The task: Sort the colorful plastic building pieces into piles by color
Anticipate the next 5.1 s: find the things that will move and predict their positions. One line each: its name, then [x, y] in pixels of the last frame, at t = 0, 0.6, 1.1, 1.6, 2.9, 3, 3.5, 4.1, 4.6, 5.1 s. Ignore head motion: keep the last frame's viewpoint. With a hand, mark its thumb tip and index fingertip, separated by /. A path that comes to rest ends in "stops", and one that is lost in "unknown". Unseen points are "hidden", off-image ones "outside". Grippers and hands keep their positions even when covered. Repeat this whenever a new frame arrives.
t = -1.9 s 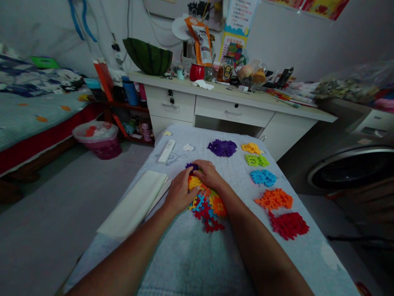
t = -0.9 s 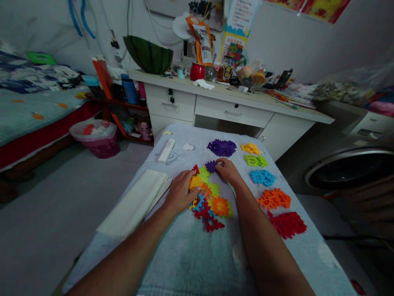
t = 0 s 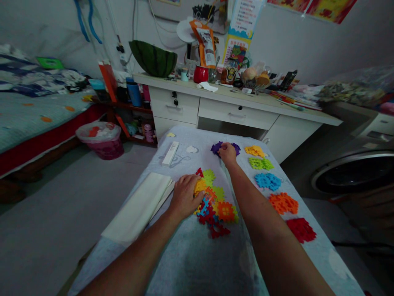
lime green plastic piece: [209, 176] [207, 177] [207, 177] [219, 171] [255, 160] [255, 160] hidden hidden hidden hidden
right hand: [221, 151]/[220, 146] [211, 181]/[207, 175] [211, 182]/[211, 177] [224, 169]/[224, 168] [256, 162]/[261, 160] [256, 162]/[261, 160] [247, 161]/[250, 159] [215, 195]/[213, 188] [221, 195]/[214, 188] [219, 198]/[216, 190]

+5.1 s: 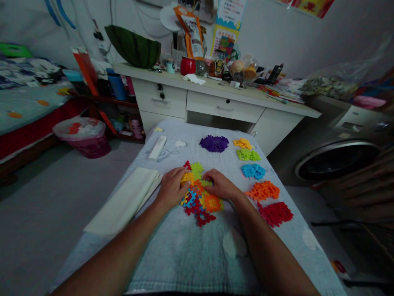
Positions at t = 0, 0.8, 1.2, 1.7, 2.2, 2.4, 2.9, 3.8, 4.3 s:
lime green plastic piece: [206, 183] [210, 172] [211, 172] [211, 171] [221, 159] [238, 150] [243, 153] hidden hidden
right hand: [206, 188]/[203, 181] [217, 175]/[214, 166] [215, 180]/[211, 166] [212, 177]/[212, 167] [221, 162]/[223, 158] [236, 154]/[238, 150] [246, 155]/[248, 153] [199, 186]/[198, 175] [201, 186]/[199, 181]

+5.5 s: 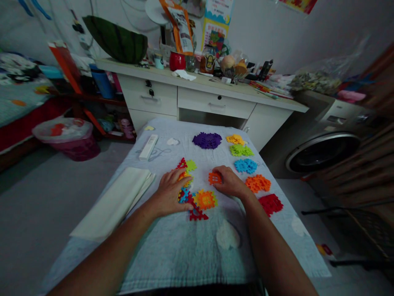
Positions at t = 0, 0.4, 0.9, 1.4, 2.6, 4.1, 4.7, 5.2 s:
orange square plastic piece: [215, 178] [240, 178] [245, 183] [241, 185] stops
orange plastic gear: [206, 199] [206, 199] [206, 199] [206, 199] [207, 189] [242, 181] hidden hidden
left hand: [190, 208]/[192, 180] [190, 192]/[189, 177] [188, 187]/[186, 175] [187, 187]/[186, 175] [189, 186]/[188, 175] [194, 197]/[196, 188] stops
right hand: [216, 184]/[212, 173] [238, 183]/[236, 171] [245, 185]/[242, 176] [252, 195]/[252, 197] [205, 199]/[203, 181] [244, 175]/[243, 174] [203, 189]/[204, 185] [193, 203]/[196, 190]

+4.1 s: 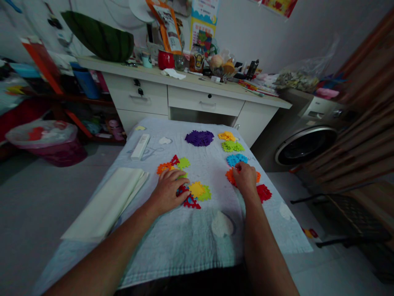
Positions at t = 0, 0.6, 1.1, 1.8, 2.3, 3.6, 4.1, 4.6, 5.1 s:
yellow square plastic piece: [198, 190] [198, 190] [196, 189] [197, 188] [196, 182] [201, 177] [203, 171] [216, 155] [229, 137]
right hand: [236, 169]/[235, 168] [197, 184]/[198, 180] [187, 197]/[190, 185] [194, 193]/[191, 186] [196, 183]/[196, 185] [205, 172]/[203, 178] [208, 172]/[205, 171] [222, 157]/[220, 153] [235, 142]/[234, 140]

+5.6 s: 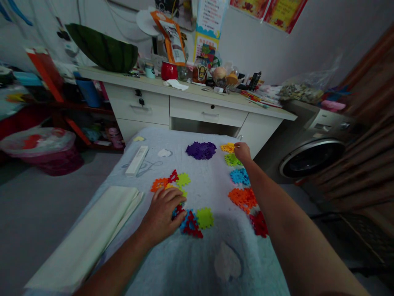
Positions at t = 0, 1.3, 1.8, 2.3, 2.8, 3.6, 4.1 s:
red triangular plastic piece: [174, 176] [174, 176] [175, 178] [179, 176] [228, 188] [275, 224] hidden
left hand: [184, 211]/[187, 202] [179, 204]/[183, 198] [175, 202]/[176, 187] [177, 203]/[178, 187] [180, 205]/[181, 192] stops
right hand: [236, 148]/[234, 146] [186, 180]/[177, 174] [177, 182]/[172, 177] [185, 175]/[182, 175] [235, 188]/[230, 188] [274, 221]/[266, 216] [265, 218]/[261, 214]

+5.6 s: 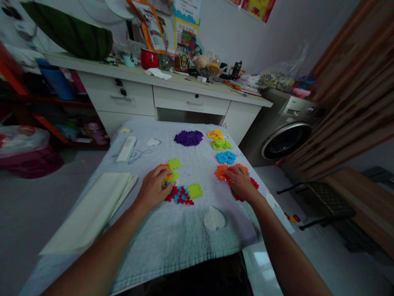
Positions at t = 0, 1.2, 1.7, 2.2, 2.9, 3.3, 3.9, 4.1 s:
left hand: [172, 182]/[173, 175] [172, 182]/[172, 175] [172, 182]/[173, 174] [172, 182]/[173, 175] [172, 182]/[173, 175] [172, 182]/[173, 174] [167, 178]/[171, 168] [165, 179]/[171, 167]
right hand: [233, 181]/[223, 174] [219, 174]/[216, 167] [216, 172]/[215, 167] [216, 172]/[215, 169] [217, 171]/[214, 167] [187, 178]/[182, 171] [172, 187]/[171, 181] [174, 184]/[173, 171]

